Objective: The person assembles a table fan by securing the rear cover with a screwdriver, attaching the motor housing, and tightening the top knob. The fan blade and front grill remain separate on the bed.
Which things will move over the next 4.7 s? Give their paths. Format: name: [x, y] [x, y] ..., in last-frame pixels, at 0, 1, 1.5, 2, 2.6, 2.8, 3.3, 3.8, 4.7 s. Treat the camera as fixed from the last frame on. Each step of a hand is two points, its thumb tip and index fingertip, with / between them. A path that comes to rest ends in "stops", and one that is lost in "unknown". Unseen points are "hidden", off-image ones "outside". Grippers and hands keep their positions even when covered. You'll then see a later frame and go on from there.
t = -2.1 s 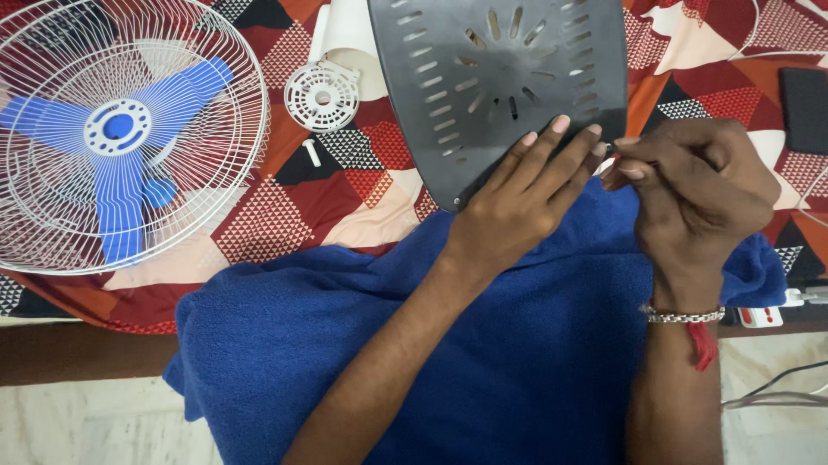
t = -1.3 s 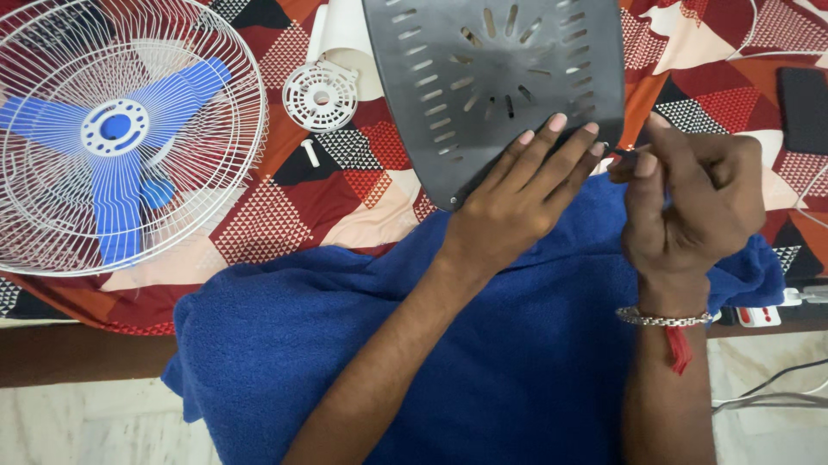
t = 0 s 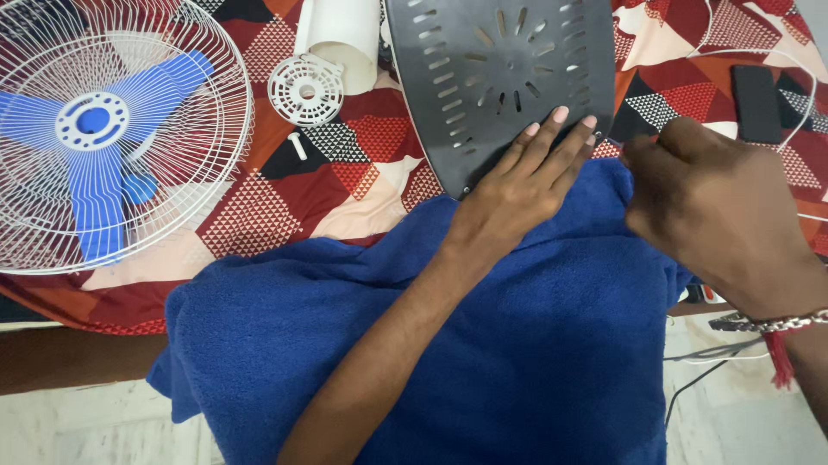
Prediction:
right hand: [647, 186]/[635, 154] [617, 147]/[633, 150] [613, 164]/[637, 154] [599, 160]/[611, 136] [603, 154]/[626, 152] [630, 143]/[618, 163] [624, 164]/[649, 127] [609, 161]/[624, 146] [605, 152]/[611, 152]

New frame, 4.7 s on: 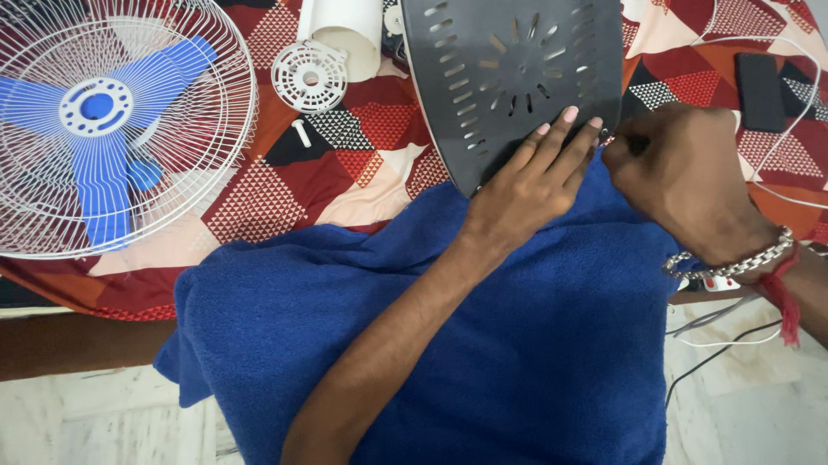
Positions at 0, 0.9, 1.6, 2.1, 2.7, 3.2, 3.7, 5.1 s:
right hand: [614, 143]/[620, 144] [640, 156]/[659, 151] [626, 143]/[633, 141] [627, 155]/[634, 137] [632, 133]/[633, 146] [621, 146]/[632, 140] [618, 163]/[633, 140] [602, 155]/[626, 160]

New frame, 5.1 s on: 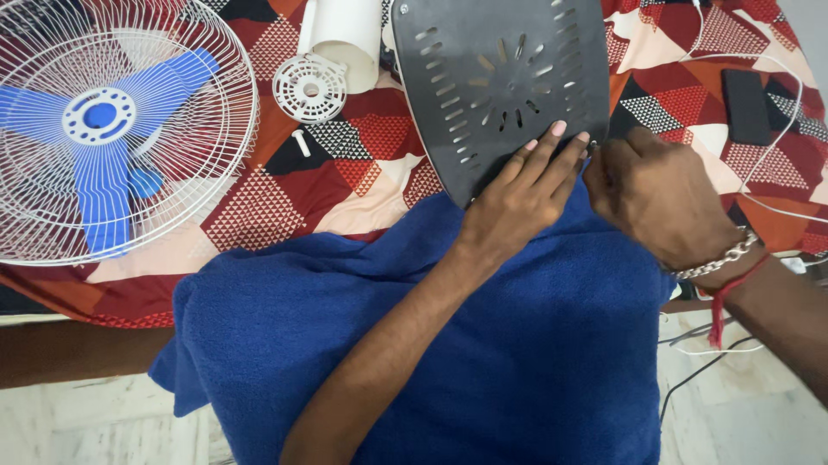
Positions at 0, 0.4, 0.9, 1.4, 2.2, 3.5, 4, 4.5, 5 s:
white fan stand with black vented base: [502, 85] [501, 86] [491, 81] [485, 120] [495, 138] [490, 140] [488, 142] [496, 143] [492, 156]
small blue screwdriver: [598, 150] [597, 148] [589, 90] [552, 135] [568, 71] [546, 90] [548, 89] [578, 111] [570, 146]
left hand: [561, 183]/[572, 152] [563, 181]/[572, 154] [555, 180]/[584, 139] [451, 61]/outside [485, 91]/[500, 27] [468, 102]/[516, 53] [463, 105]/[518, 49] [481, 110]/[520, 56] [535, 125]/[527, 82]
right hand: [591, 164]/[614, 170] [602, 145]/[603, 149] [599, 100]/[594, 90] [560, 146]/[562, 135] [576, 83]/[581, 49] [542, 110]/[545, 108] [558, 119]/[549, 99] [574, 86]/[586, 73] [573, 135]/[585, 132]

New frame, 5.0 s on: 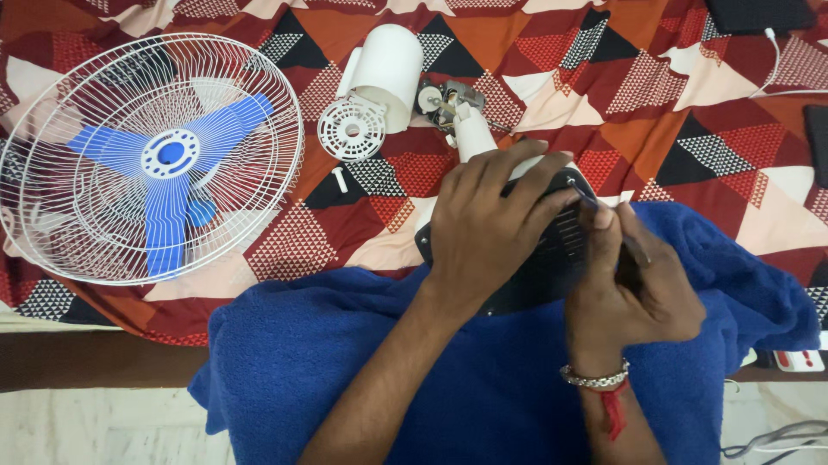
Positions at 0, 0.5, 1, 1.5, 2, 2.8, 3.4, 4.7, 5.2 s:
small blue screwdriver: [608, 220] [595, 225] [598, 218] [602, 235] [598, 230] stops
left hand: [568, 195]/[558, 153] [575, 203]/[562, 169] [580, 212]/[584, 188] [567, 210]/[582, 196] [584, 215]/[578, 183] [575, 230]/[568, 220] [573, 225]/[567, 216] [581, 228]/[588, 213] [585, 221]/[590, 197]
right hand: [610, 209]/[626, 206] [592, 213]/[602, 225] [619, 226]/[638, 217] [603, 242]/[623, 242] [606, 253]/[616, 246] [596, 239]/[604, 248] [607, 225]/[613, 221] [596, 232]/[604, 254] [609, 229]/[606, 245]

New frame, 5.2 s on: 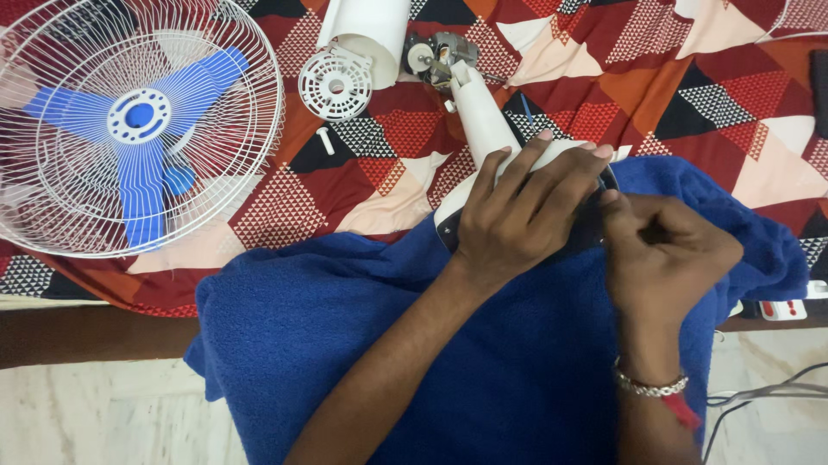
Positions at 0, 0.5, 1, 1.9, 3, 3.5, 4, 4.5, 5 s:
left hand: [591, 179]/[598, 151] [581, 189]/[583, 171] [579, 188]/[580, 170] [575, 185]/[579, 172] [576, 186]/[580, 173] [585, 187]/[585, 171] [587, 183]/[586, 172] [583, 188]/[587, 168] [574, 182]/[578, 171]
right hand: [616, 188]/[612, 205] [603, 184]/[606, 208] [596, 202]/[604, 208] [606, 208]/[621, 199] [619, 197]/[616, 198] [614, 187]/[621, 215] [604, 191]/[617, 202] [615, 186]/[603, 188] [612, 190]/[593, 215]

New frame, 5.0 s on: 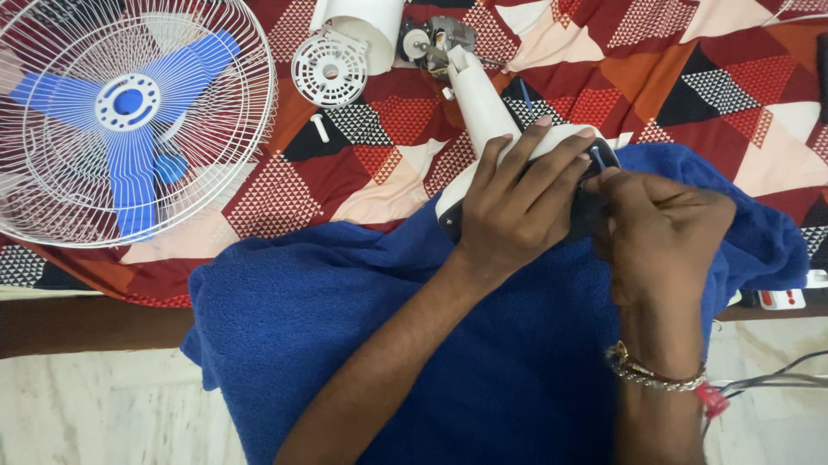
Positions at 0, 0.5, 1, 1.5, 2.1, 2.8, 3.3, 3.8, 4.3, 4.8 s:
white fan stand with black vented base: [525, 180] [526, 182] [525, 182] [529, 186] [525, 191] [527, 188] [528, 184] [544, 178] [534, 188] [543, 185]
small blue screwdriver: [600, 163] [600, 164] [601, 166] [603, 168] [594, 167] [600, 166] [600, 161] [612, 136] [599, 155] [612, 144]
left hand: [574, 171]/[579, 159] [577, 175]/[582, 158] [570, 174]/[581, 158] [567, 171]/[578, 161] [565, 174]/[579, 163] [571, 175]/[581, 163] [578, 177]/[578, 161] [555, 169]/[537, 101] [544, 194]/[525, 149] [542, 181]/[531, 140]
right hand: [613, 178]/[593, 204] [615, 168]/[590, 180] [608, 175]/[617, 204] [602, 180]/[618, 198] [596, 176]/[608, 185] [606, 174]/[619, 187] [603, 166]/[614, 184] [620, 143]/[623, 162] [609, 156]/[609, 185] [625, 146]/[617, 172]

